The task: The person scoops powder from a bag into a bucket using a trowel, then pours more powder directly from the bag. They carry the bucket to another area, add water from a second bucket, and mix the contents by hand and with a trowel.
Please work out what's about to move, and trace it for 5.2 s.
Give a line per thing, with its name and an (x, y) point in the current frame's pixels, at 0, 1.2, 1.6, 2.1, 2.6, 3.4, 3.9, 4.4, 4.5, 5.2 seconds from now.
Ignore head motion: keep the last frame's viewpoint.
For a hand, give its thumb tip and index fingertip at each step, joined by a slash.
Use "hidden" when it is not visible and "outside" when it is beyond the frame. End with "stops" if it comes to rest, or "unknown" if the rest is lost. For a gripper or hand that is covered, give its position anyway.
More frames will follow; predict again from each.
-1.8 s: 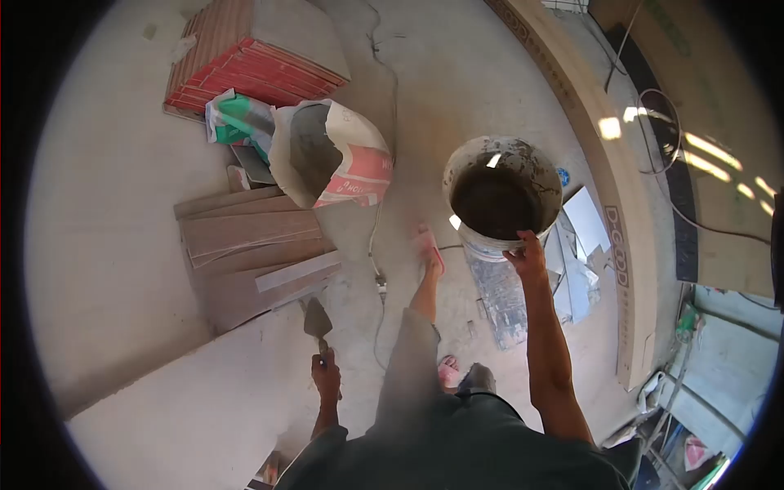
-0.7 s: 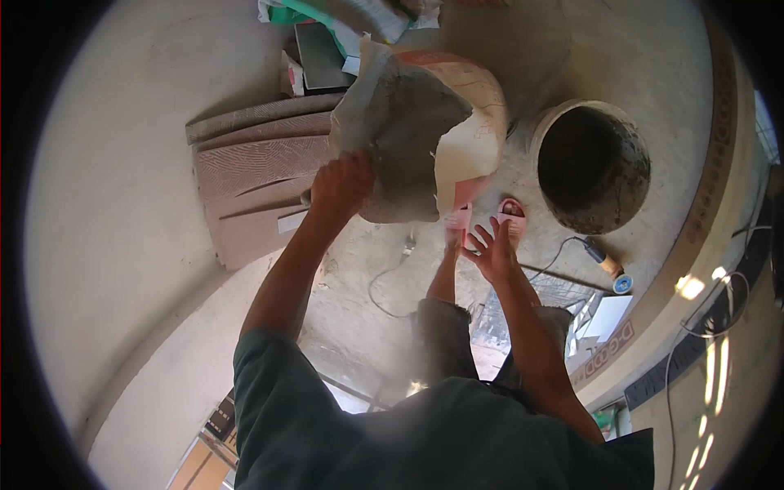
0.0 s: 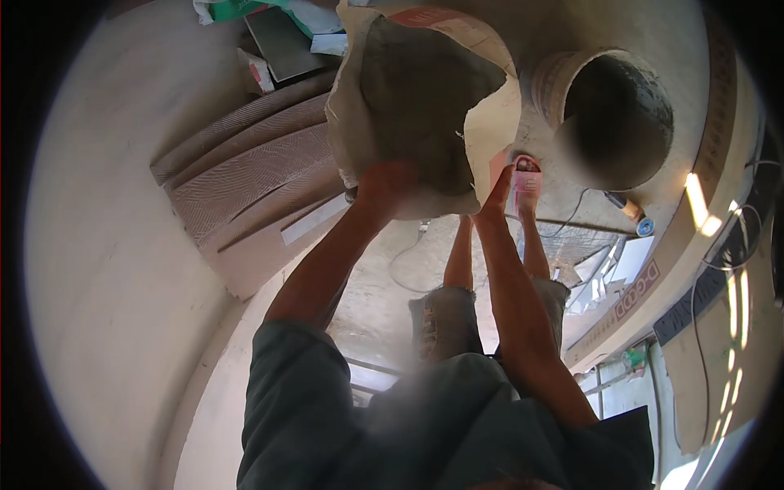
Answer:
blue-handled trowel: hidden hidden hidden (429, 162) (623, 191) (602, 136) (628, 153) (384, 130) hidden hidden
torn paper cement bag: (423, 110) (440, 108) (436, 105) (436, 105) (436, 105) (436, 105) (436, 105) (436, 105) (426, 115) (438, 127)
left hand: (403, 187)/(399, 185) (437, 188)/(436, 185) (438, 181)/(436, 182) (403, 196)/(400, 219) (602, 218)/(586, 235) (589, 150)/(582, 149) (595, 196)/(587, 178) (371, 160)/(359, 164) (390, 154)/(379, 157) (441, 168)/(425, 174)
right hand: (517, 163)/(490, 140) (508, 159)/(483, 146) (608, 169)/(592, 158) (551, 167)/(541, 167) (573, 300)/(577, 290) (491, 386)/(494, 383) (563, 325)/(561, 318) (525, 190)/(501, 181) (524, 172)/(501, 157) (540, 159)/(510, 143)

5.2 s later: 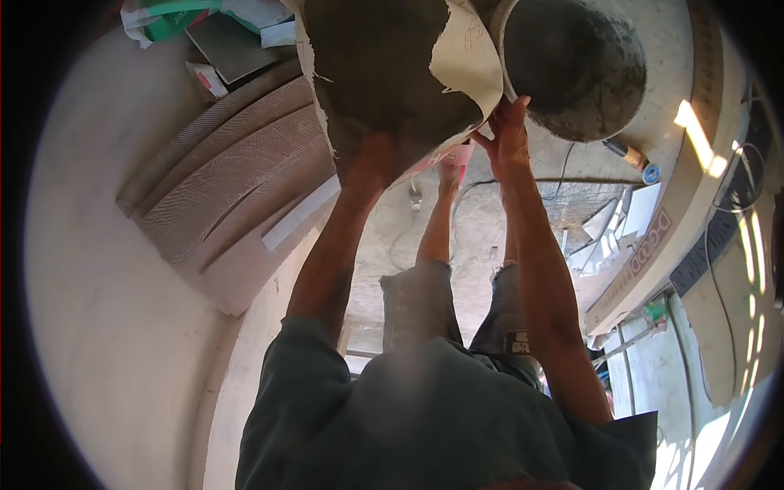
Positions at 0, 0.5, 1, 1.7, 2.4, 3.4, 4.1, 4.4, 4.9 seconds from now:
blue-handled trowel: hidden hidden hidden (456, 124) (569, 66) (483, 75) hidden hidden hidden
torn paper cement bag: (398, 80) (383, 93) (387, 63) stops
left hand: (414, 129)/(399, 140) (427, 123)/(419, 138) (412, 131)/(409, 134) (433, 208)/(432, 234) (566, 62)/(562, 69) (452, 143)/(446, 155) (360, 109)/(346, 97) (346, 53)/(341, 52) (368, 57)/(360, 45)
right hand: (528, 99)/(491, 89) (514, 98)/(478, 88) (557, 126)/(536, 111) (572, 294)/(583, 267) (587, 297)/(588, 286) (588, 283)/(589, 271) (558, 291)/(559, 280) (548, 301)/(549, 289) (549, 299)/(549, 288)

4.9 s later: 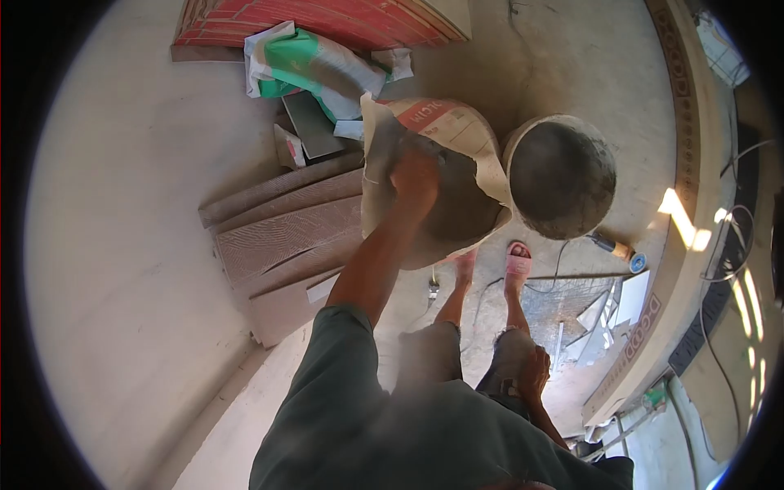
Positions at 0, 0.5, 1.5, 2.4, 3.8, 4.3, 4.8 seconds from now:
blue-handled trowel: hidden hidden hidden (418, 209) (514, 198) hidden hidden
left hand: (423, 172)/(418, 162) (412, 184)/(400, 189) (451, 191)/(442, 196) (392, 241)/(396, 254) (502, 245)/(496, 263) (417, 204)/(404, 206) (451, 224)/(439, 224)
right hand: (532, 354)/(534, 349) (534, 353)/(536, 348) (500, 343)/(528, 318) (521, 354)/(537, 333) (570, 345)/(583, 327) (519, 223)/(510, 219) (503, 209)/(499, 199)

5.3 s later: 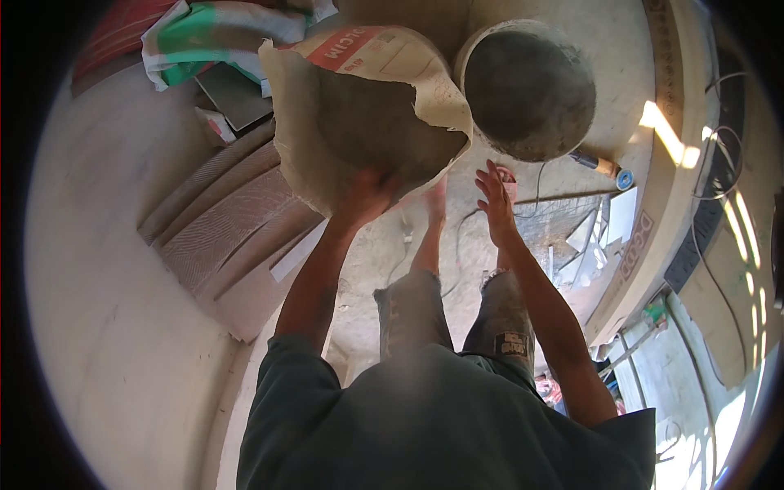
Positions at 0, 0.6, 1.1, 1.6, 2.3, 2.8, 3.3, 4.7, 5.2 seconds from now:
blue-handled trowel: hidden (396, 182) (536, 123) (561, 103) (345, 133) hidden hidden (543, 128) (536, 112)
left hand: (403, 174)/(399, 174) (372, 233)/(373, 249) (523, 141)/(516, 152) (551, 133)/(535, 129) (338, 170)/(326, 176) (404, 183)/(392, 180) (409, 177)/(408, 174) (529, 158)/(532, 180) (535, 123)/(537, 132)
right hand: (496, 176)/(488, 166) (545, 291)/(546, 269) (580, 290)/(578, 276) (574, 290)/(575, 275) (477, 175)/(452, 175) (481, 138)/(453, 132) (489, 171)/(482, 162) (573, 292)/(578, 270) (578, 287)/(582, 267)

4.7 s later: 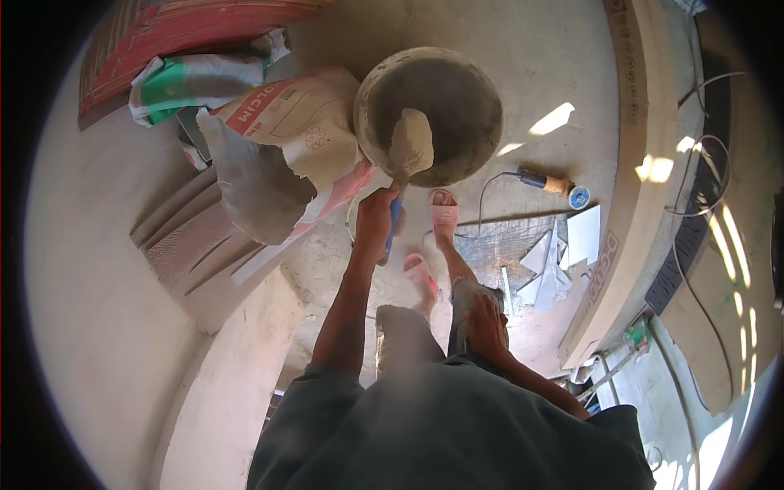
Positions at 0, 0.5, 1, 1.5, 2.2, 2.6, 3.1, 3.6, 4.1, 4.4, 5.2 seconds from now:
blue-handled trowel: (408, 157) (422, 139) (407, 134) (232, 211) (243, 174) hidden hidden hidden hidden hidden (238, 223)
left hand: (391, 187)/(396, 206) (421, 150)/(423, 158) (398, 178)/(392, 174) (245, 241)/(243, 235) (257, 201)/(253, 194) (284, 193)/(281, 183) (272, 185)/(265, 187) (301, 184)/(290, 190) (306, 197)/(301, 197) (285, 212)/(282, 211) (220, 244)/(221, 245)
right hand: (468, 314)/(476, 292) (469, 309)/(479, 289) (445, 312)/(458, 296) (400, 317)/(411, 299) (399, 316)/(414, 301) (409, 307)/(424, 294) (419, 306)/(432, 295) (423, 310)/(437, 297) (416, 309)/(432, 296) (402, 309)/(418, 292) (395, 301)/(410, 281)

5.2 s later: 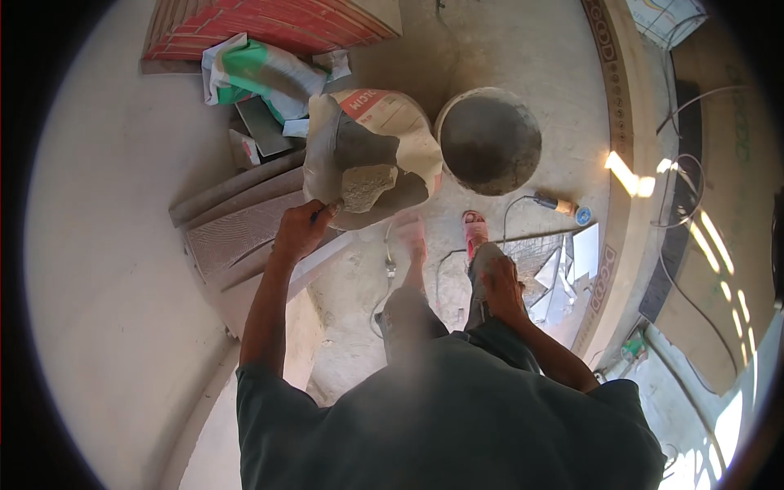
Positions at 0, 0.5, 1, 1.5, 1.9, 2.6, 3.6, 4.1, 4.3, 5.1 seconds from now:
blue-handled trowel: (359, 192) (480, 163) (489, 146) (449, 150) (355, 168) hidden (380, 192) (389, 179) (449, 154) (505, 151)
left hand: (337, 209)/(329, 214) (458, 169)/(443, 172) (486, 162)/(480, 160) (432, 162)/(411, 179) (345, 189)/(336, 188) (373, 204)/(366, 206) (361, 206)/(359, 212) (361, 202)/(355, 214) (420, 166)/(410, 179) (496, 150)/(482, 160)
right hand: (484, 276)/(494, 260) (528, 296)/(534, 286) (545, 309)/(543, 302) (538, 297)/(544, 286) (486, 304)/(495, 294) (477, 302)/(486, 294) (465, 288)/(472, 271) (475, 294)/(474, 284) (484, 305)/(484, 296) (513, 313)/(514, 298)

